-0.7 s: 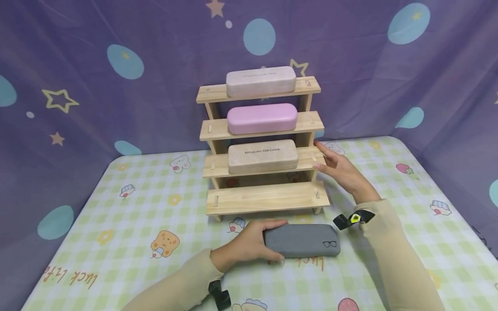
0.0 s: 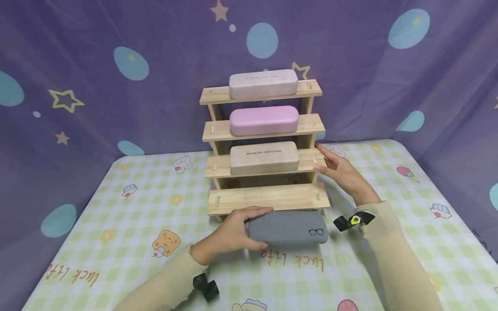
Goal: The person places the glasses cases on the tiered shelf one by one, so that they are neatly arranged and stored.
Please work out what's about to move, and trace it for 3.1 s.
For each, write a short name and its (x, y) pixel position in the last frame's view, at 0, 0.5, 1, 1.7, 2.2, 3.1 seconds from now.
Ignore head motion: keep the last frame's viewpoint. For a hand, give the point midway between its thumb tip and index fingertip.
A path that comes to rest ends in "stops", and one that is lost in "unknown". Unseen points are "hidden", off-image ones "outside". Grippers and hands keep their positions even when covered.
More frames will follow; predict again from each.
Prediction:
gray glasses case: (286, 228) (273, 208) (268, 199) stops
left hand: (265, 227) (252, 210) (247, 200) (248, 196) (248, 195) (218, 195)

